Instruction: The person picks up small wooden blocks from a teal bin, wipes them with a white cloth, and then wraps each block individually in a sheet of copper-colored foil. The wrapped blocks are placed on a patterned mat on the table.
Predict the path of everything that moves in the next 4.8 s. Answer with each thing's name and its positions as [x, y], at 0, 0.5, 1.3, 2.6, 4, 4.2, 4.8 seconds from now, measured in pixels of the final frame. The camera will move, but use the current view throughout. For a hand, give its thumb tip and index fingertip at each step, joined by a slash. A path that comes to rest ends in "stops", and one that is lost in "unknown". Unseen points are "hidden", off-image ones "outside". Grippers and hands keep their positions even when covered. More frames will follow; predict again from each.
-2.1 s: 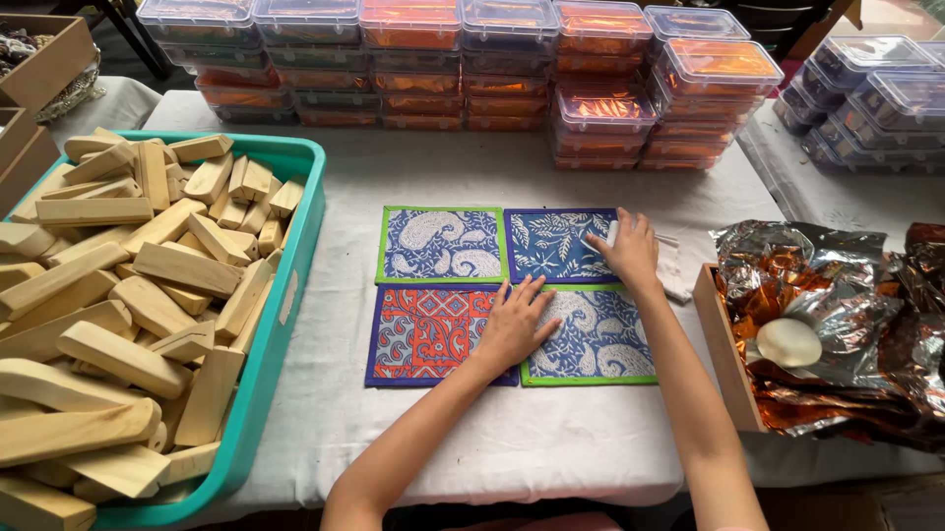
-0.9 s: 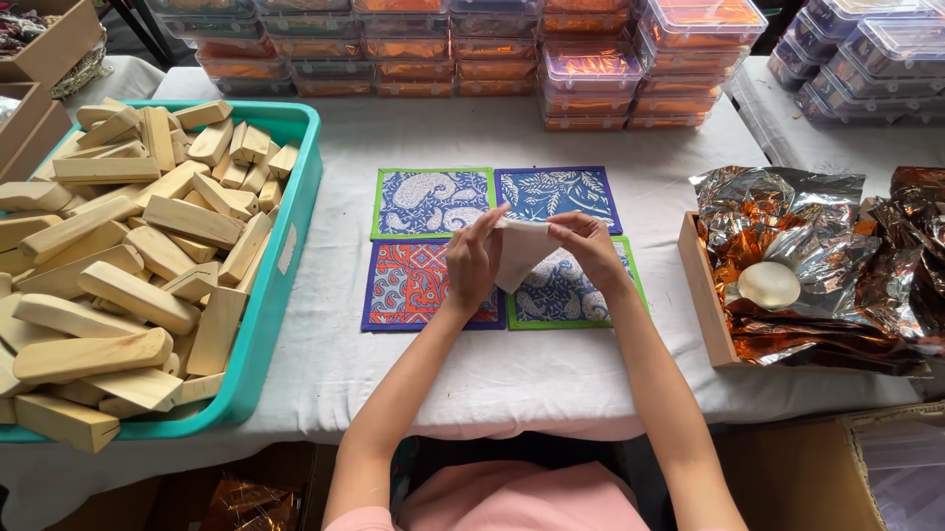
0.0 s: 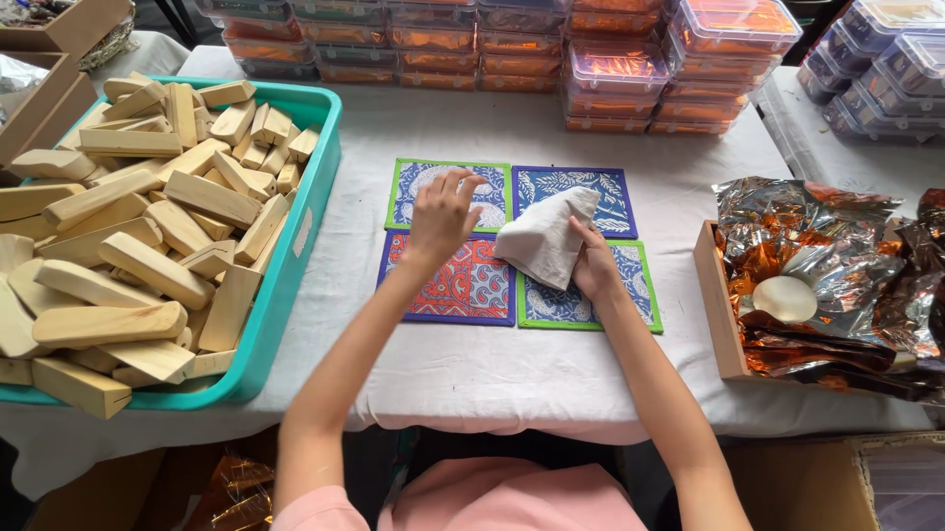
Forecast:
white cloth: [546, 236] [558, 246] [558, 247] [561, 247] [585, 226] [614, 223] [560, 243]
small wooden block: [211, 199] [242, 199] [227, 238] [247, 191] [563, 234] [599, 250] [554, 200]
small wooden block: [210, 260] [210, 260] [234, 260] [252, 230] [518, 242] stops
left hand: [482, 209]/[480, 181] [231, 230]/[238, 188] [223, 285]/[207, 251] [245, 225]/[222, 194] [577, 268]/[563, 231] [598, 285]/[595, 245] [552, 242]/[521, 186]
right hand: [574, 217]/[568, 211] [581, 224]/[573, 217] [583, 225]/[575, 219] [587, 224]/[578, 220] [590, 214]/[586, 205] [620, 210]/[611, 206] [566, 226]/[560, 211]

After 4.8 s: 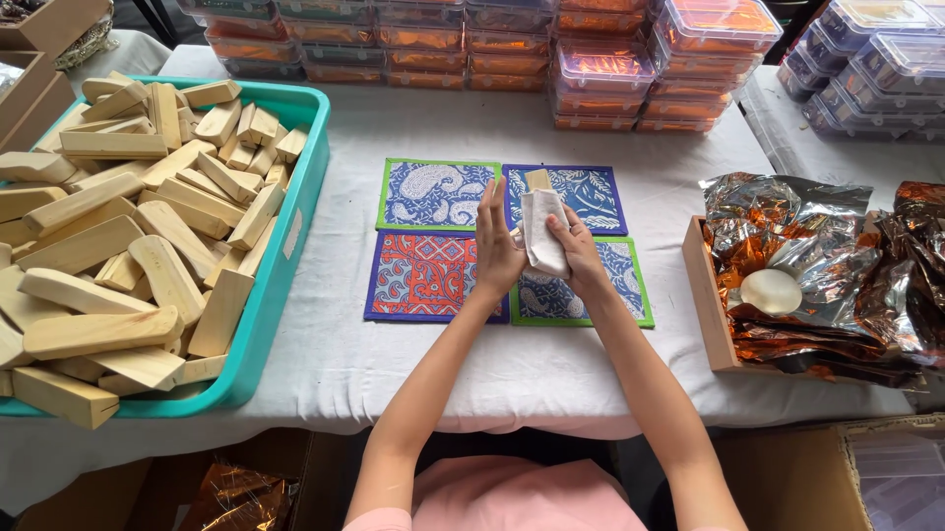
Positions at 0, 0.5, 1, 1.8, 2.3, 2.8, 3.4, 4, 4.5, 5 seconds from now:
white cloth: [543, 232] [595, 215] [541, 234] [602, 210] [588, 216] [552, 234] [595, 220] [544, 235] [590, 212] [572, 220]
small wooden block: [539, 189] [582, 244] [516, 197] [597, 244] [577, 252] [540, 194] [579, 236] [519, 206] [560, 227] [550, 239]
left hand: [538, 231]/[506, 176] [564, 254]/[568, 225] [547, 241]/[517, 182] [585, 281]/[586, 254] [578, 272]/[539, 203] [552, 243]/[514, 191] [562, 242]/[565, 206] [543, 244]/[530, 190] [552, 235]/[544, 222] [571, 266]/[555, 205]
right hand: [551, 215]/[544, 200] [611, 197]/[595, 199] [549, 217]/[539, 208] [623, 197]/[600, 196] [599, 198]/[592, 188] [567, 208]/[545, 205] [617, 200]/[598, 203] [550, 219]/[538, 213] [614, 197]/[586, 195] [593, 202]/[565, 203]

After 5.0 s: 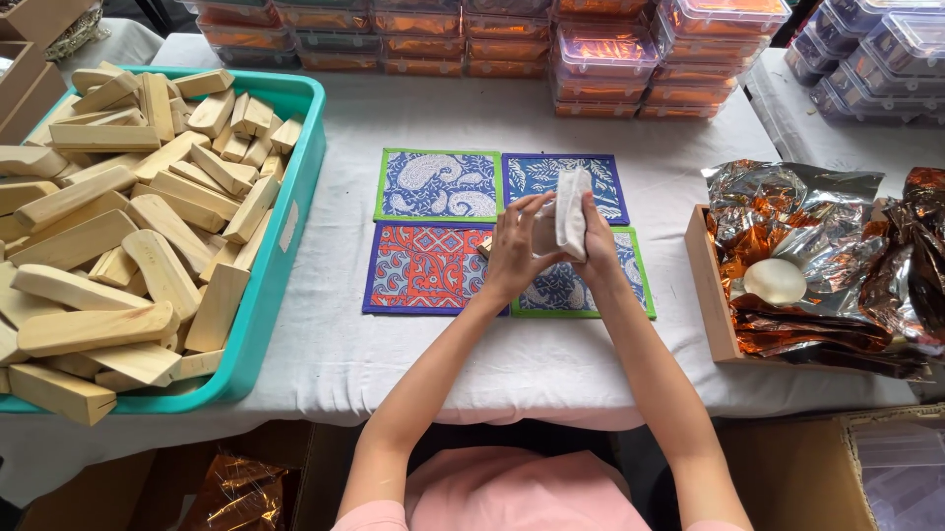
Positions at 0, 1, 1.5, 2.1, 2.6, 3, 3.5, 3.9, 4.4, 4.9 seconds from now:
white cloth: [570, 211] [595, 201] [598, 209] [547, 224] [566, 214] [593, 202] [552, 215] [567, 220] [603, 197] [575, 210]
small wooden block: [546, 232] [526, 217] stops
small wooden block: [487, 245] [510, 201] [577, 240] [520, 205] [528, 216] [570, 241] [549, 167] [543, 200] [594, 241] [568, 234]
left hand: [569, 258]/[552, 196] [518, 217]/[487, 172] [577, 259]/[582, 218] [521, 221]/[519, 174] [538, 224]/[528, 196] [582, 266]/[569, 206] [558, 234]/[512, 178] [545, 222]/[527, 181] [580, 261]/[575, 230] [578, 261]/[571, 219]
right hand: [591, 192]/[563, 193] [637, 182]/[600, 164] [616, 187]/[598, 186] [551, 207]/[538, 208] [580, 199]/[561, 193] [624, 184]/[586, 188] [569, 197]/[540, 203] [581, 195]/[563, 199] [611, 185]/[598, 186] [585, 193]/[567, 183]

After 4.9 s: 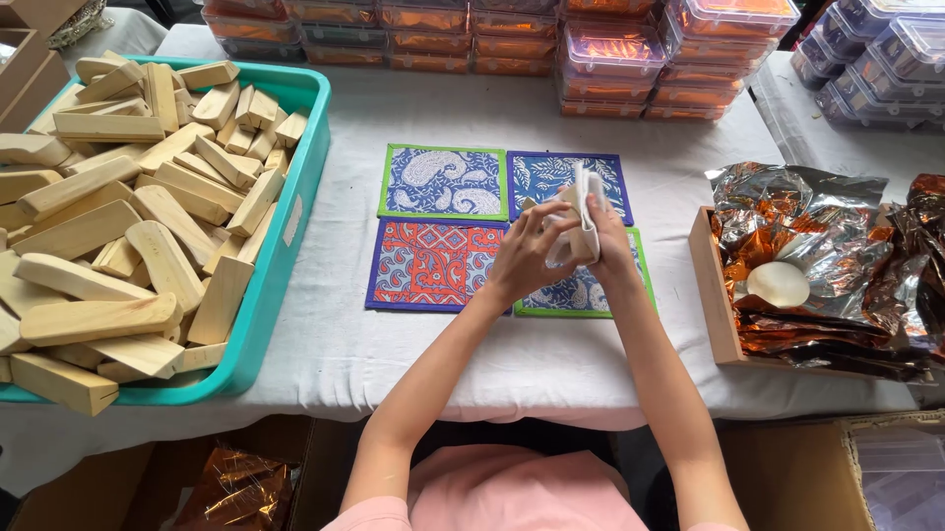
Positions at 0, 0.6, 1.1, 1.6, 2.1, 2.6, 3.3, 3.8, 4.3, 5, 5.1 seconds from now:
white cloth: [582, 209] [579, 215] [588, 202] [559, 216] [546, 228] [580, 197] [602, 204] [583, 205] [570, 207] [588, 197] [594, 192]
small wooden block: [529, 208] [529, 208] [529, 208] [537, 205] [545, 202] [553, 199] [588, 232] [557, 210] [548, 209] [580, 237] [589, 231]
small wooden block: [577, 233] [548, 216] [581, 241] [536, 200] [509, 193] [535, 241] [525, 226] stops
left hand: [584, 261]/[578, 218] [548, 222]/[535, 187] [587, 266]/[593, 240] [571, 247]/[525, 177] [537, 212]/[475, 171] [559, 254]/[526, 190] [584, 272]/[585, 255] [579, 262]/[582, 224] [553, 232]/[542, 187] [572, 258]/[573, 237] [587, 275]/[586, 250]
right hand: [592, 193]/[575, 182] [584, 197]/[572, 196] [603, 191]/[581, 188] [566, 201]/[550, 206] [541, 230]/[547, 200] [576, 198]/[580, 196] [606, 199]/[601, 194] [575, 206]/[556, 201] [572, 202]/[557, 208] [597, 193]/[581, 193] [604, 191]/[590, 192]

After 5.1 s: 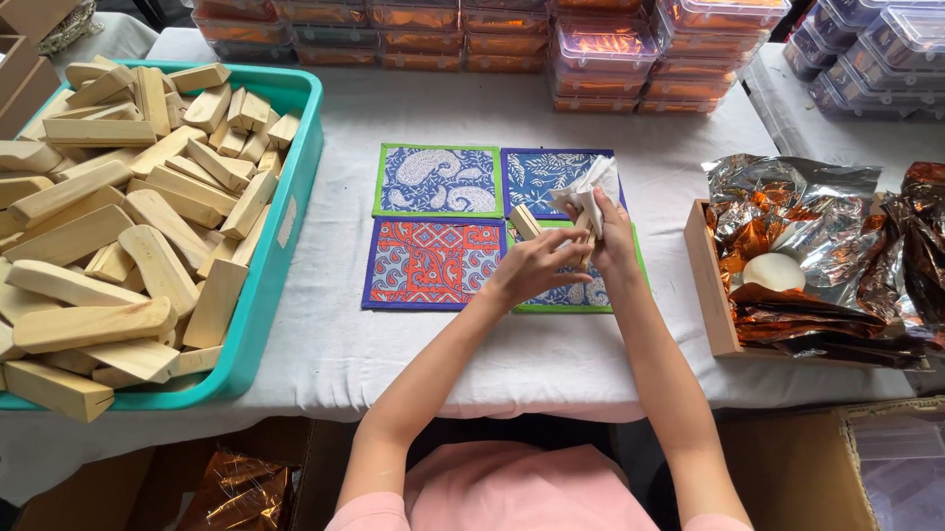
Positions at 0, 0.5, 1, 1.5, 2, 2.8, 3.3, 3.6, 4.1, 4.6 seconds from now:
white cloth: [591, 189] [551, 202] [556, 196] [591, 188] [626, 198] [655, 186] stops
small wooden block: [585, 229] [534, 220] [534, 193] [491, 199] [495, 203] [496, 201] [495, 199] [496, 202] [523, 208] [548, 193]
small wooden block: [526, 223] [526, 223] [526, 223] [526, 223] [526, 223] [526, 223] [513, 233] [543, 203] [522, 220] [547, 203]
left hand: [585, 272]/[583, 247] [566, 248]/[543, 182] [544, 209]/[516, 168] [492, 190]/[482, 178] [497, 193]/[484, 179] [499, 194]/[485, 180] [498, 196]/[487, 179] [498, 195]/[489, 182] [525, 205]/[514, 187] [549, 231]/[536, 196]
right hand: [601, 187]/[586, 189] [560, 200]/[547, 192] [558, 204]/[556, 189] [602, 199]/[606, 187] [628, 213]/[644, 197] [625, 203]/[637, 199] [519, 245]/[528, 213] [549, 208]/[565, 183] [534, 222]/[541, 192] [555, 208]/[569, 183]

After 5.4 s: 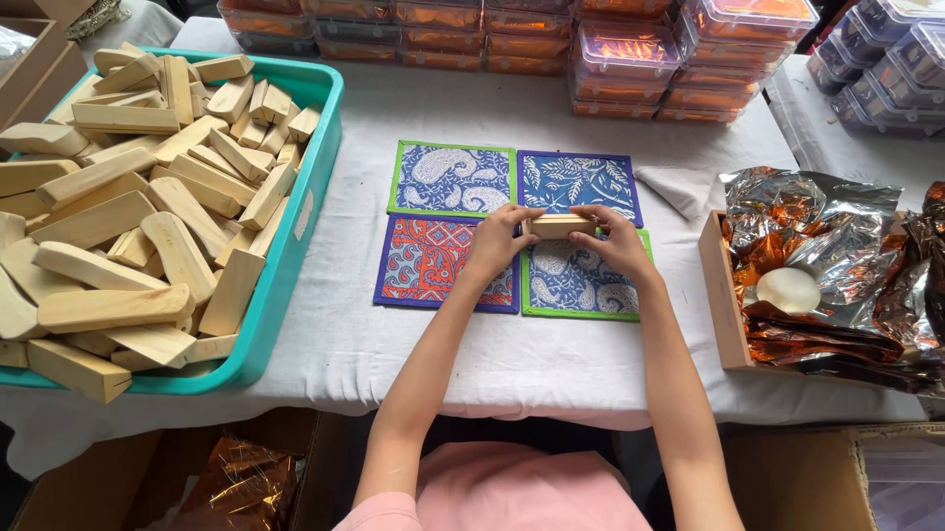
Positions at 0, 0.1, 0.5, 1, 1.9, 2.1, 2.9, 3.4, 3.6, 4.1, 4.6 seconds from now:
copper and silver foil sheet: [825, 251] [825, 251] [825, 251] [825, 251] [825, 251] [825, 251] [825, 251] [825, 251] [825, 251] [821, 258] [855, 268]
left hand: [538, 241]/[544, 210] [536, 241]/[541, 210] [533, 234]/[537, 205] [527, 234]/[529, 205] [531, 237]/[533, 207] [531, 242]/[531, 212] [536, 247]/[535, 205] [548, 231]/[533, 202] stops
right hand: [568, 238]/[570, 208] [568, 241]/[569, 209] [571, 243]/[571, 212] [568, 243]/[570, 205] [576, 241]/[575, 208] [576, 246]/[574, 214] [577, 247]/[576, 216] [722, 152]/[743, 141] [816, 180]/[832, 186] [802, 241]/[823, 224] [873, 219]/[875, 212]

